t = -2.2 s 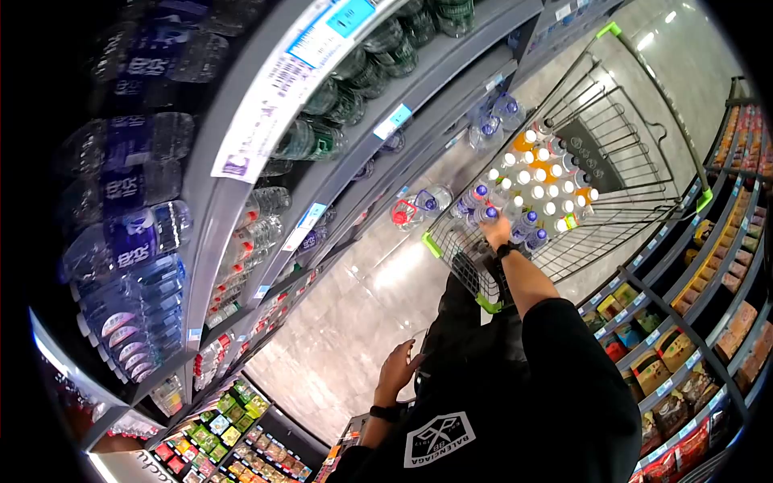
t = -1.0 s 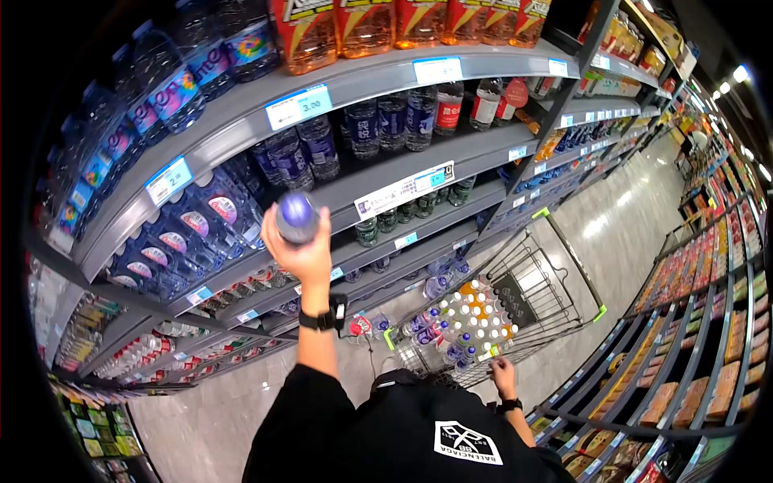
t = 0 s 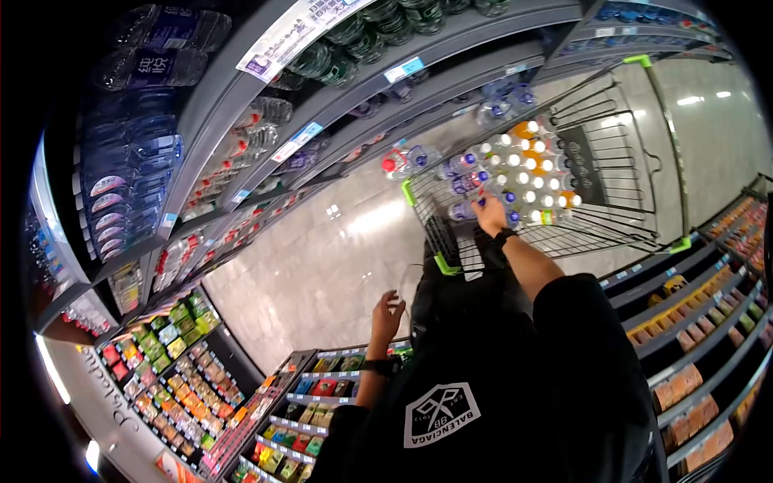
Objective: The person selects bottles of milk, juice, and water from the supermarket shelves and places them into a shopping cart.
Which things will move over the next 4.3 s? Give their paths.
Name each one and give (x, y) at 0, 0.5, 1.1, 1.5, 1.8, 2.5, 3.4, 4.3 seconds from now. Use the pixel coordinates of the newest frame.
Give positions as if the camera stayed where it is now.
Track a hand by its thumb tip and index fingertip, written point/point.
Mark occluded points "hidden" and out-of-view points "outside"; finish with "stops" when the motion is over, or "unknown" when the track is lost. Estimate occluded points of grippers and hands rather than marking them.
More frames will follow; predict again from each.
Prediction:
blue water bottle with white cap: (125, 163) (125, 163) (125, 163) (125, 163) (125, 163) (125, 163) (125, 163) (111, 174)
left hand: (405, 298)/(396, 288) (390, 315)/(382, 305) (344, 299)/(340, 290) (337, 316)/(335, 308) (355, 322)/(355, 316) (349, 321)/(348, 315) (253, 318)/(242, 306) (97, 232)/(80, 209)
right hand: (471, 198)/(481, 195) (487, 207)/(487, 204) (496, 308)/(499, 305) (494, 282)/(495, 277) (467, 276)/(469, 267) (495, 265)/(498, 263) (377, 249)/(375, 230) (109, 186)/(95, 150)

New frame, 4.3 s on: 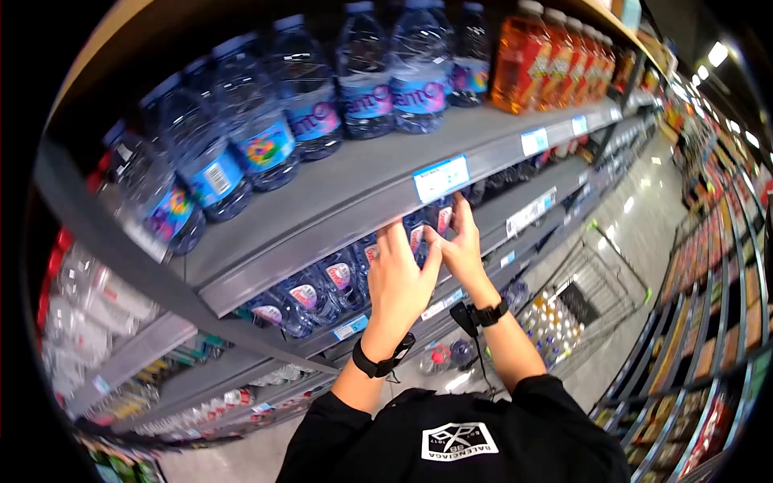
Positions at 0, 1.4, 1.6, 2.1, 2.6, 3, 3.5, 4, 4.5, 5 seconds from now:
blue water bottle with white cap: (446, 217) (535, 368) stops
blue water bottle with white cap: (414, 238) (490, 390) (493, 392) (501, 381) (528, 379) (548, 365) (545, 371) (543, 371) hidden hidden
left hand: (438, 240)/(393, 204) (517, 387)/(510, 366) (517, 389)/(510, 369) (518, 379)/(507, 356) (523, 381)/(521, 363) (504, 382)/(497, 371) (497, 385)/(490, 377) (493, 390)/(484, 383) (481, 379)/(472, 371) (410, 331)/(395, 319)
right hand: (426, 224)/(449, 187) (537, 364)/(546, 361) (542, 355)/(548, 357) (530, 363)/(520, 354) (541, 380)/(542, 372) (560, 361)/(563, 361) (552, 368)/(557, 367) (551, 364)/(557, 362) (524, 369)/(522, 370) (495, 326)/(488, 316)

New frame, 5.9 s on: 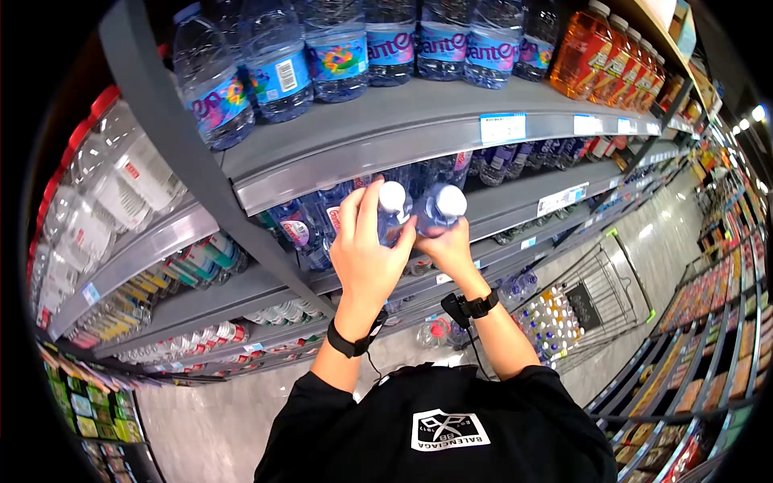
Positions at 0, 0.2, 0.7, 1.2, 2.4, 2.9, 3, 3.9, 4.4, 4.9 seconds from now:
blue water bottle with white cap: (438, 210) (459, 254) (509, 317) (527, 326) (508, 326) stops
blue water bottle with white cap: (389, 214) (396, 249) (451, 315) (472, 352) (506, 338) (540, 333) (528, 337) hidden hidden hidden
left hand: (408, 216)/(375, 175) (423, 245)/(397, 212) (482, 319)/(485, 293) (486, 354)/(488, 338) (516, 345)/(512, 327) (475, 349)/(467, 337) (472, 352)/(464, 341) (431, 339)/(425, 328) (328, 267)/(307, 252) (312, 203)/(282, 189)
right hand: (409, 229)/(430, 198) (431, 252)/(459, 223) (502, 322)/(515, 307) (533, 319)/(539, 324) (522, 327)/(519, 324) (543, 328)/(547, 330) (535, 329)/(537, 330) (514, 347)/(513, 351) (474, 306)/(475, 297) (330, 221)/(351, 173)

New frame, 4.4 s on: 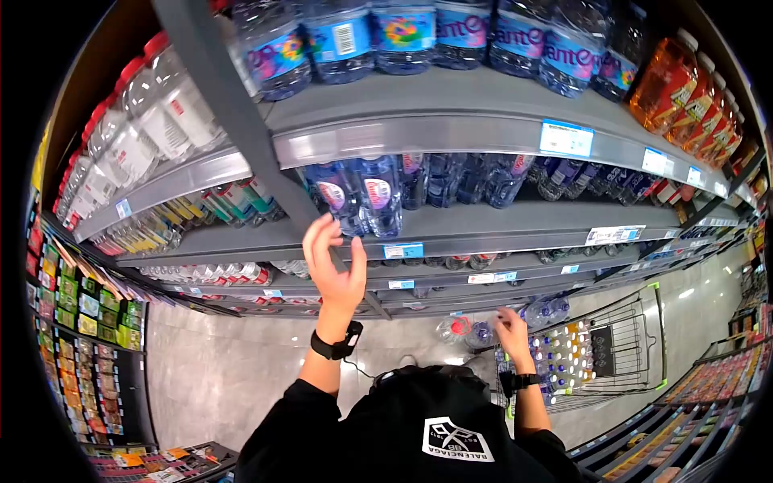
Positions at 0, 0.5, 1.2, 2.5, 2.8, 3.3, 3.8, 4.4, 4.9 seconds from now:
blue water bottle with white cap: (379, 196) (383, 191) (525, 305) (525, 372) (525, 372) (525, 372) (525, 372) hidden hidden
blue water bottle with white cap: (337, 198) (335, 183) (375, 252) (520, 370) (542, 376) (549, 389) (530, 386) hidden hidden
left hand: (354, 237)/(335, 217) (349, 169)/(324, 149) (405, 247)/(388, 230) (525, 382)/(524, 367) (536, 386)/(540, 371) (529, 387)/(531, 381) (464, 371)/(461, 365) (366, 419)/(362, 410) (327, 445)/(323, 441)
right hand: (496, 317)/(500, 307) (365, 192)/(399, 149) (528, 316)/(559, 305) (537, 365)/(528, 365) (558, 370)/(553, 374) (548, 388)/(550, 390) (537, 381)/(542, 382) (471, 403)/(470, 401) (431, 392)/(432, 386)

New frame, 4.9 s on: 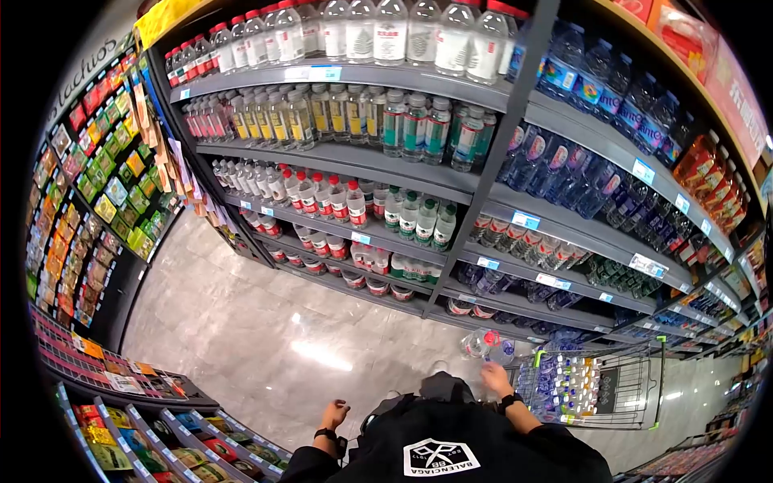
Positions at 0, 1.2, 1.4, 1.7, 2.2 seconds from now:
teal-label clear bottle: (436, 130) (437, 177) (438, 186) (433, 193) (386, 242)
clear bottle with pale cap: (467, 139) (475, 186) (476, 194) (477, 181) (449, 233)
left hand: (350, 404)/(345, 400) (444, 124)/(445, 120) (447, 137)/(447, 119) (421, 169)/(423, 151) (378, 203)/(383, 181)
right hand: (481, 367)/(481, 364) (455, 154)/(478, 153) (458, 151)/(483, 150) (450, 146)/(475, 147) (417, 192)/(439, 195)

